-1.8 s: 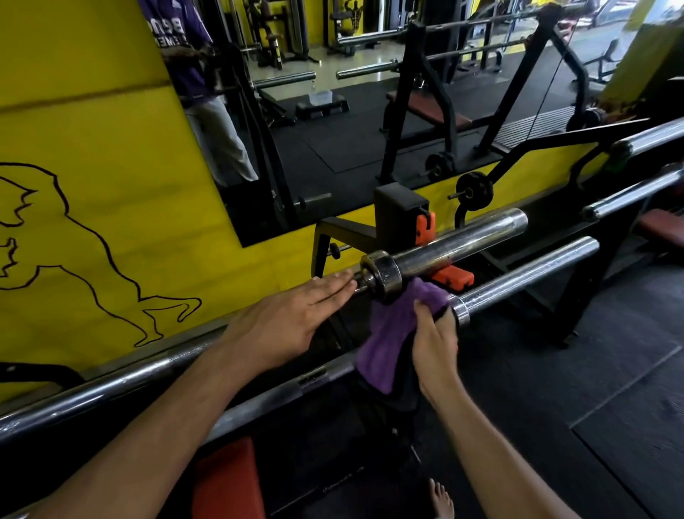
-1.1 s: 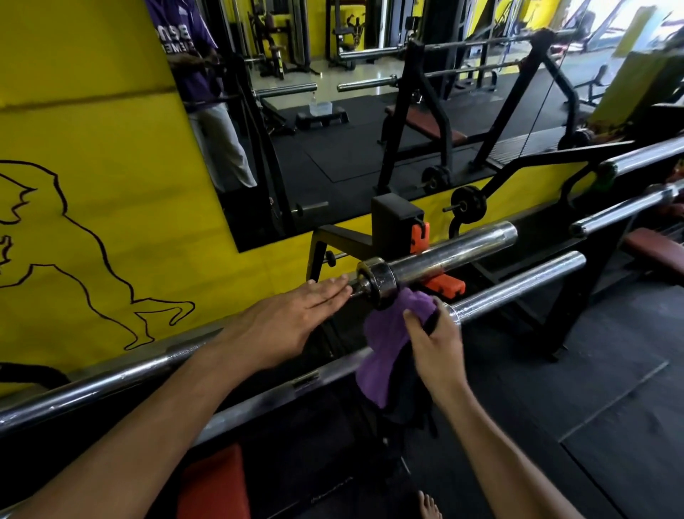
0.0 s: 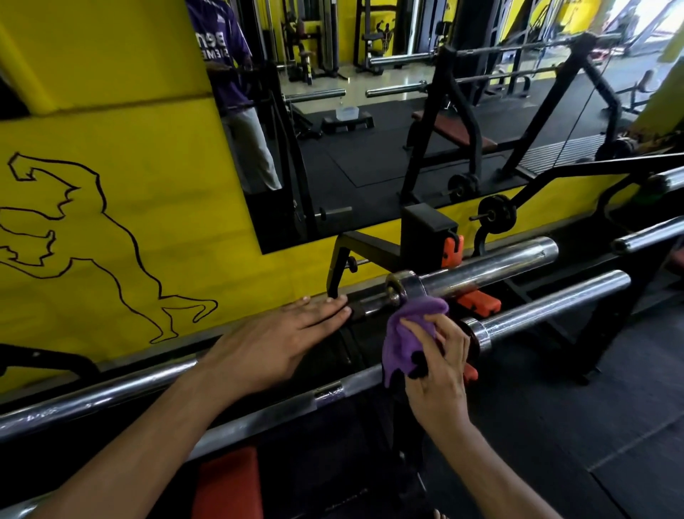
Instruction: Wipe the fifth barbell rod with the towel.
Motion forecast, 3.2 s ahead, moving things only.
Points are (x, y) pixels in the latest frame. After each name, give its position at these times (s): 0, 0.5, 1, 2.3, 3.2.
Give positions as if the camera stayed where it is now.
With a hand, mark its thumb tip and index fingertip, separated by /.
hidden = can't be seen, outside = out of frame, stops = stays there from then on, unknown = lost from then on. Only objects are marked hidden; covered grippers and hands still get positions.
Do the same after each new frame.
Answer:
purple and grey towel: (407, 334) (405, 351) (402, 369) (345, 336) (340, 329)
left hand: (307, 338)/(346, 304) (314, 338)/(346, 304) (310, 339)/(346, 301) (161, 391)/(180, 331) (153, 385)/(187, 342)

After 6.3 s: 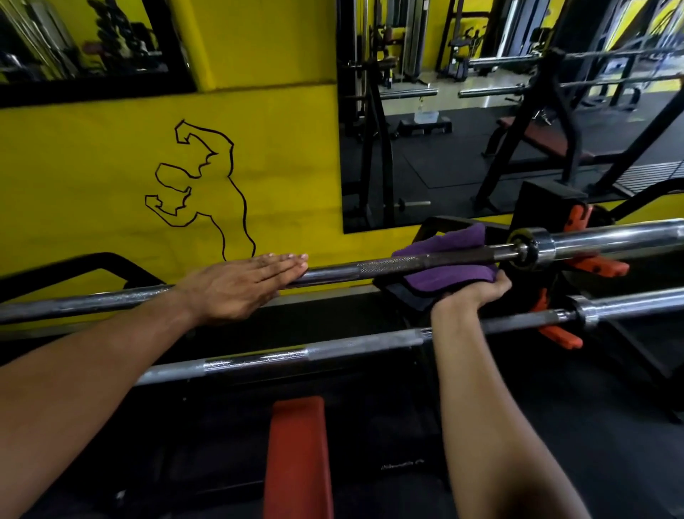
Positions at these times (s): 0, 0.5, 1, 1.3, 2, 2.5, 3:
purple and grey towel: hidden hidden (382, 298) (371, 343) (342, 294) (329, 278) (245, 288)
left hand: (278, 291)/(304, 259) (277, 285)/(301, 255) (276, 288)/(297, 256) (262, 288)/(270, 252) (152, 268)/(156, 255) (152, 268)/(152, 251) (149, 268)/(145, 249)

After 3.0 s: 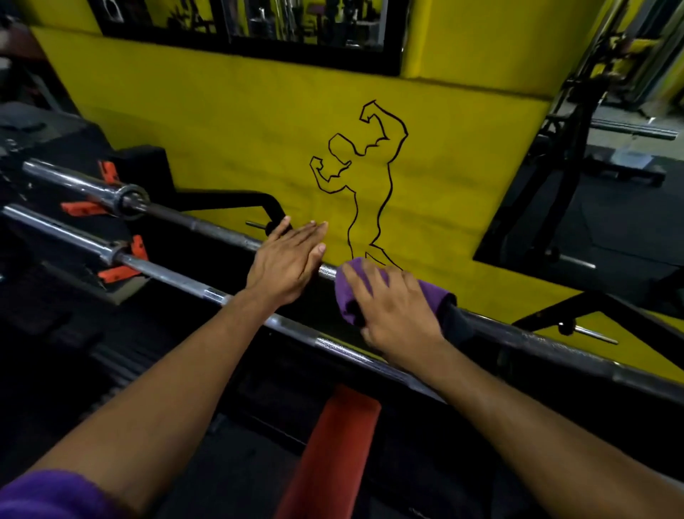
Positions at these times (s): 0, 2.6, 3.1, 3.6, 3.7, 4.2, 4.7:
purple and grey towel: (390, 297) hidden hidden (360, 320) (372, 355) (442, 499) outside
left hand: (321, 242)/(320, 222) (301, 231)/(304, 208) unknown

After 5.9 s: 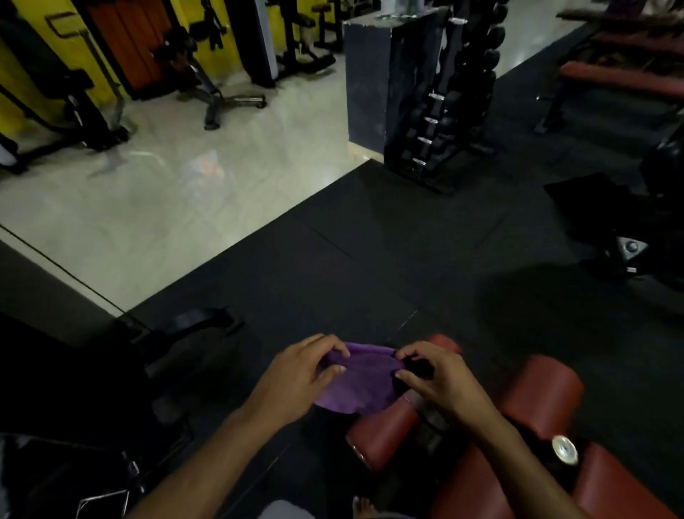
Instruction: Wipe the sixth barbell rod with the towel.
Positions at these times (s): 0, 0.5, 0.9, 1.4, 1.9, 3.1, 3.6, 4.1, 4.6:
purple and grey towel: (360, 378) (333, 242) (422, 196) (562, 160) (673, 140) outside hidden hidden hidden
left hand: (341, 367)/(347, 357) (319, 227)/(320, 221) (414, 183)/(414, 178) (557, 155)/(578, 147) outside outside unknown
right hand: (398, 377)/(397, 361) (360, 239)/(367, 239) (452, 205)/(455, 198) (594, 154)/(598, 149) outside outside unknown

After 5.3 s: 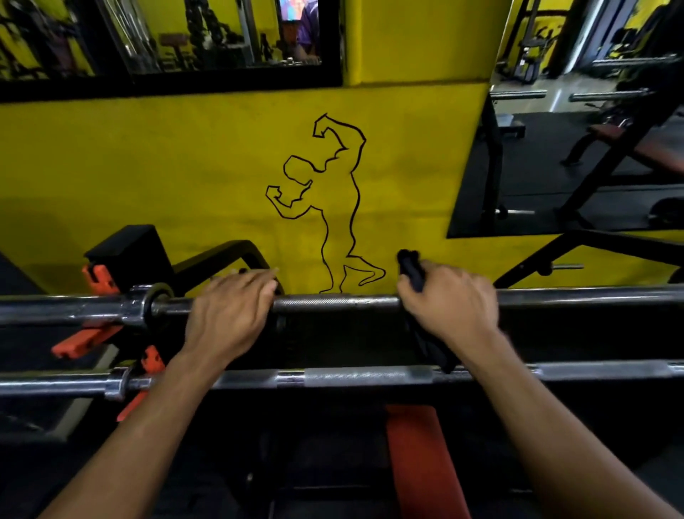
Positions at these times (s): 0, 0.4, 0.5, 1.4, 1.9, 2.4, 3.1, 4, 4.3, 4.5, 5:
purple and grey towel: (423, 308) (419, 290) (456, 293) (442, 306) (367, 302) (470, 357) (359, 325) (385, 326) (473, 313) (379, 321) (331, 353)
left hand: (277, 280)/(278, 274) (292, 282)/(291, 278) (293, 280)/(290, 279) (293, 279)/(290, 284) (297, 282)/(287, 295) (298, 287)/(303, 273) (280, 289)/(281, 261) (271, 288)/(266, 256) (270, 289)/(266, 259) (269, 290)/(270, 265) (226, 307)/(207, 271)
right hand: (402, 275)/(419, 283) (406, 333)/(418, 296) (435, 306)/(454, 290) (414, 267)/(439, 278) (374, 359)/(366, 323) (525, 338)/(507, 323) (410, 308)/(389, 295) (442, 309)/(429, 296) (518, 308)/(508, 293) (428, 306)/(403, 296) (350, 286)/(333, 294)

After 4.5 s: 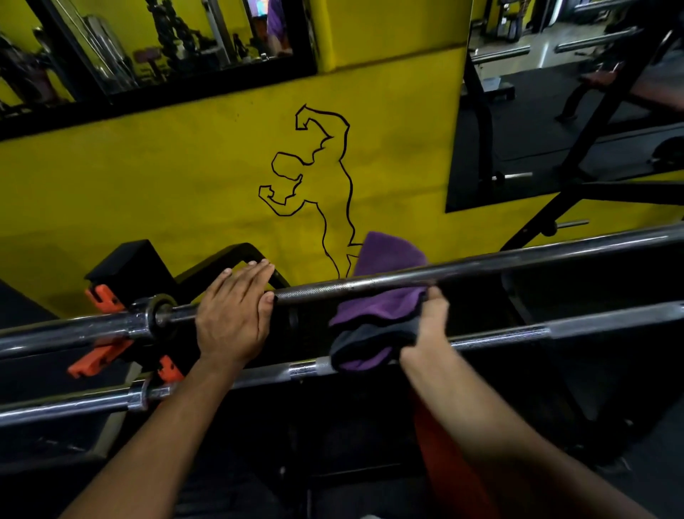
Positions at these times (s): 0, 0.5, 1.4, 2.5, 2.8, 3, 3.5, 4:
purple and grey towel: (378, 302) (331, 338) (299, 295) (249, 305) (307, 298) (306, 297) (264, 305) (355, 318)
left hand: (266, 286)/(264, 262) (226, 309)/(203, 276) (127, 306)/(105, 284) (128, 303)/(114, 277) stops
right hand: (425, 280)/(399, 274) (340, 270)/(324, 280) (297, 327)/(287, 280) (233, 321)/(187, 286) (308, 313)/(253, 293) (294, 314)/(244, 288) (263, 313)/(209, 297) (349, 362)/(308, 312)

